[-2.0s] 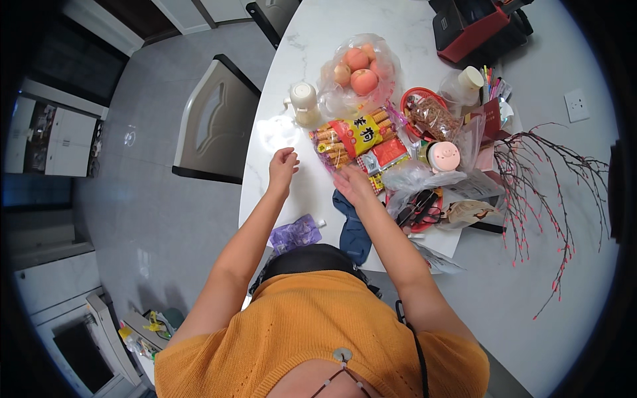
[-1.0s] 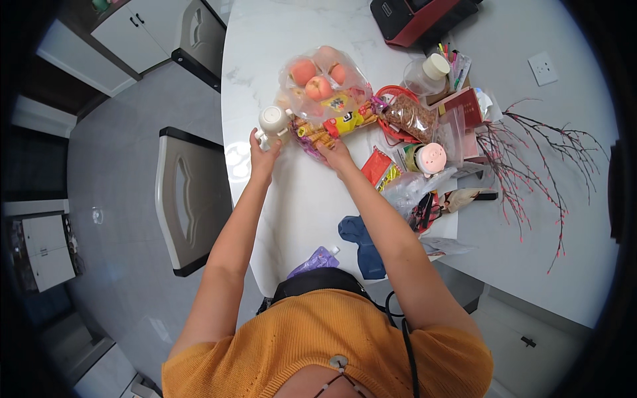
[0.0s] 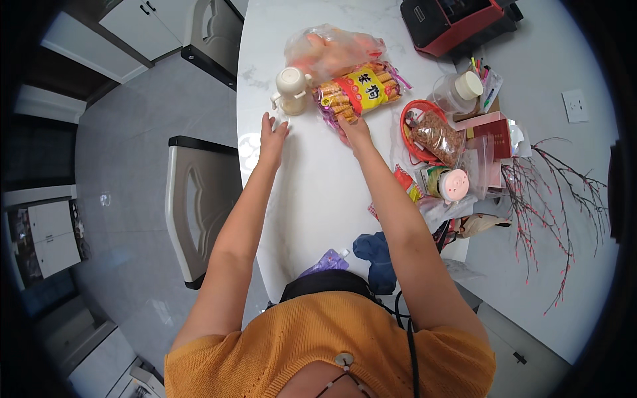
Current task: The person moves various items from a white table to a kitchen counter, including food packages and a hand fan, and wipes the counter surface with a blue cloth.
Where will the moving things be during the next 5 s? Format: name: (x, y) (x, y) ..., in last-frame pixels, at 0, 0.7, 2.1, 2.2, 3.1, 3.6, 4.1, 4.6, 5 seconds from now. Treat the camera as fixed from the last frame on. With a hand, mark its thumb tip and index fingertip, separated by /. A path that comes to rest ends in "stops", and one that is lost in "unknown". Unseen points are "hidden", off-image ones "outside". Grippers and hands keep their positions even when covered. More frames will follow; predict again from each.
red and yellow snack packets: (406, 184) (406, 184) (370, 179) (369, 175) (408, 112) stops
red basket of sunglasses and sundries: (445, 233) (445, 233) (445, 233) (445, 233) (445, 233) (440, 236) (411, 225) (312, 201) (300, 202)
crumpled clear plastic bag: (443, 212) (443, 212) (443, 212) (443, 212) (443, 212) (435, 217) (408, 221) (290, 210) (273, 218)
left hand: (283, 123)/(266, 114) (297, 197)/(288, 183) (349, 162)/(353, 161) (347, 158)/(351, 157) (390, 193)/(390, 190) (396, 208)/(393, 206) (367, 202)/(368, 199) (269, 210)/(272, 202) (258, 217)/(261, 211)
right hand: (337, 116)/(344, 117) (362, 211)/(362, 198) (399, 252)/(396, 246) (399, 252)/(396, 246) (395, 255)/(392, 250) (403, 271)/(401, 264) (418, 273)/(417, 266) (400, 265)/(398, 259) (391, 260)/(389, 255)

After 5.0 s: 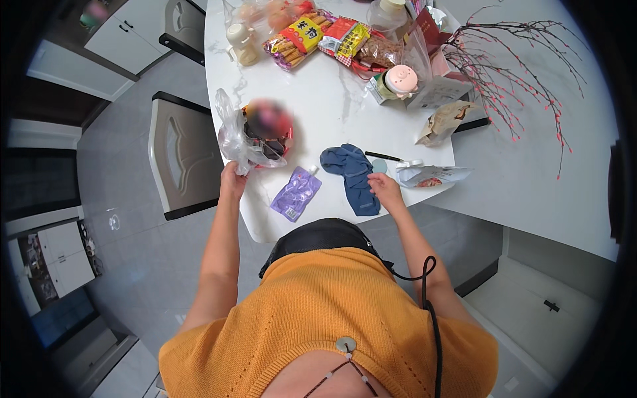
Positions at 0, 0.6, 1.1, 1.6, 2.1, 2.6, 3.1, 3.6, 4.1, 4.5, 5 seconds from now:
white pouch with food picture: (432, 177) (432, 177) (432, 177) (432, 169) (434, 171) (448, 171) (381, 203) (262, 220) (235, 210) (248, 201) (254, 201)
tan pouch with squirrel picture: (446, 121) (446, 121) (446, 121) (446, 118) (447, 146) (465, 155) (354, 164) (208, 218) (194, 210) (212, 199) (211, 202)
left hand: (234, 159)/(237, 155) (300, 176)/(302, 177) (413, 172)/(414, 154) (415, 158)/(414, 152) (416, 159)/(421, 152) (432, 164)/(448, 155) (340, 205)/(334, 195) (233, 257)/(228, 249) (212, 240)/(214, 236) (230, 228)/(228, 222) (237, 230)/(231, 228)
right hand: (370, 181)/(369, 178) (393, 195)/(390, 194) (439, 197)/(435, 198) (458, 111)/(457, 102) (459, 139)/(455, 138) (474, 149)/(468, 145) (427, 151)/(421, 145) (405, 161)/(401, 158) (389, 171)/(385, 169) (397, 172)/(393, 169) (394, 168)/(390, 166)

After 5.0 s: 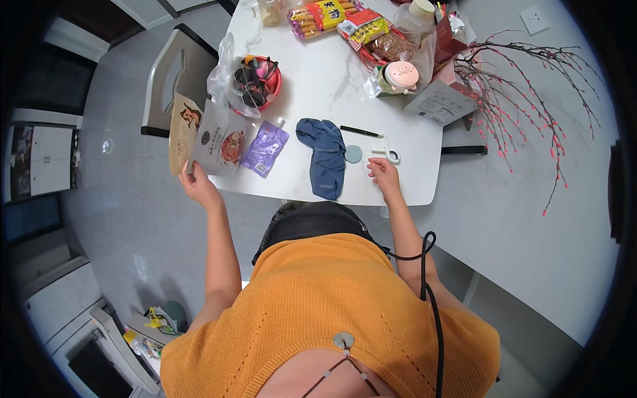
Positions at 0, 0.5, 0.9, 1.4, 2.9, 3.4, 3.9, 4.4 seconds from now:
tan pouch with squirrel picture: (184, 130) (174, 140) (176, 138) (182, 145) stops
white plastic clip: (388, 153) (388, 153) (389, 152) (386, 142) (279, 77) stops
black pen: (361, 131) (361, 131) (361, 131) (361, 131) (361, 131) (356, 133) (358, 146) (334, 117)
right hand: (372, 164)/(369, 161) (381, 162)/(379, 158) (391, 160)/(400, 149) (384, 154)/(394, 149) (321, 94)/(321, 88) (366, 144)/(365, 133) (358, 159)/(360, 144) (318, 110)/(327, 111)

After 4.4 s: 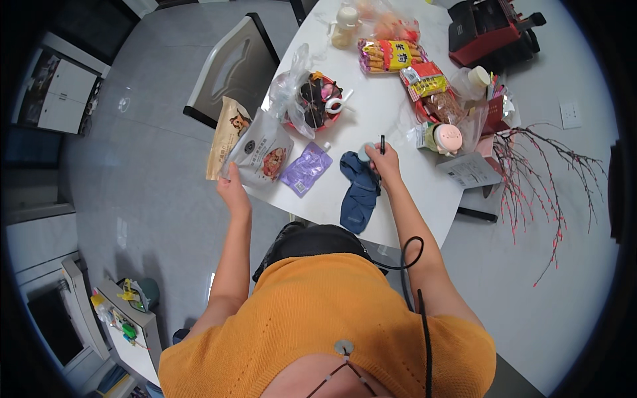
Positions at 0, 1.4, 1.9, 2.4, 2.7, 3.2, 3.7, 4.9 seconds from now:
white plastic clip: (336, 103) (336, 103) (336, 103) (336, 103) (358, 127) (371, 117) (329, 99) (313, 108)
black pen: (381, 159) (359, 106) (350, 107) (348, 114) stops
right hand: (366, 146)/(372, 149) (360, 98)/(360, 100) (354, 108)/(358, 110) (359, 127)/(365, 118) (359, 135)/(366, 113) (364, 122)/(377, 117) (340, 85)/(341, 90) (344, 196)/(357, 173)

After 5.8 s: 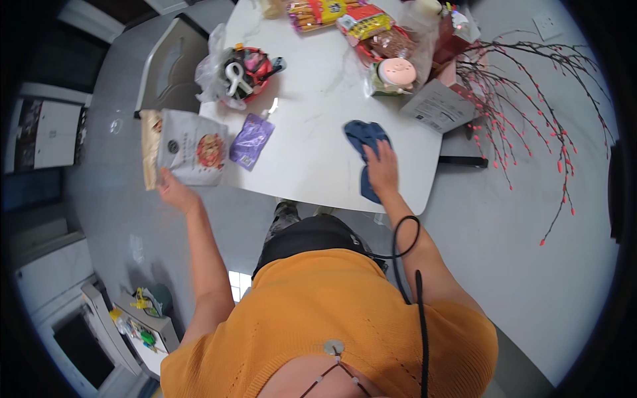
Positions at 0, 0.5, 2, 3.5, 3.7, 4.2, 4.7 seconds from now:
white pouch with food picture: (194, 148) (209, 132) stops
tan pouch with squirrel picture: (151, 146) (170, 122) (163, 132) stops
blue cloth: (370, 154) (390, 168) (385, 183) (445, 192) (444, 166) (416, 137) (435, 166)
grey-white pouch with printed label: (439, 106) (439, 106) (439, 106) (410, 153) (357, 154) (336, 143) (339, 145)
left hand: (161, 169)/(170, 173) (178, 147)/(179, 143) (320, 158)/(319, 140) (381, 139)/(381, 137) (323, 151)/(318, 149) (304, 166)/(302, 168) (309, 167)/(306, 168)
right hand: (372, 159)/(367, 146) (390, 177)/(390, 160) (396, 194)/(387, 175) (435, 188)/(445, 170) (428, 167)/(438, 147) (388, 134)/(392, 116) (424, 152)/(433, 139)

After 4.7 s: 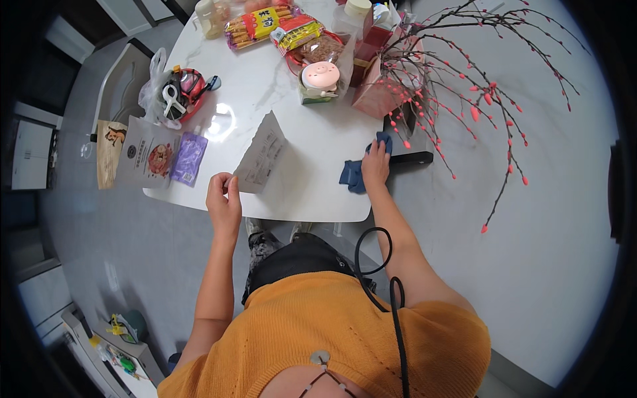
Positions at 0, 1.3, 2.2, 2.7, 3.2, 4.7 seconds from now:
blue cloth: (365, 164) (336, 148) (310, 100) (310, 100) (310, 100) (290, 63)
grey-white pouch with printed label: (261, 154) (218, 135) (222, 143) (221, 145) (219, 144) (224, 153)
pink pig hand fan on green box: (320, 79) (320, 79) (304, 81) (272, 87) (243, 87) (245, 87)
clear zip bag of brown food: (324, 52) (324, 52) (322, 52) (302, 55) (279, 56) (291, 62)
left hand: (234, 179)/(232, 180) (205, 165)/(184, 154) (268, 156)/(264, 140) (270, 149)/(268, 132) (267, 139)/(260, 119) (262, 163)/(258, 144)
right hand: (367, 155)/(376, 141) (345, 131)/(353, 116) (325, 92)/(332, 83) (302, 86)/(303, 84) (282, 107)/(282, 82) (311, 96)/(318, 81)

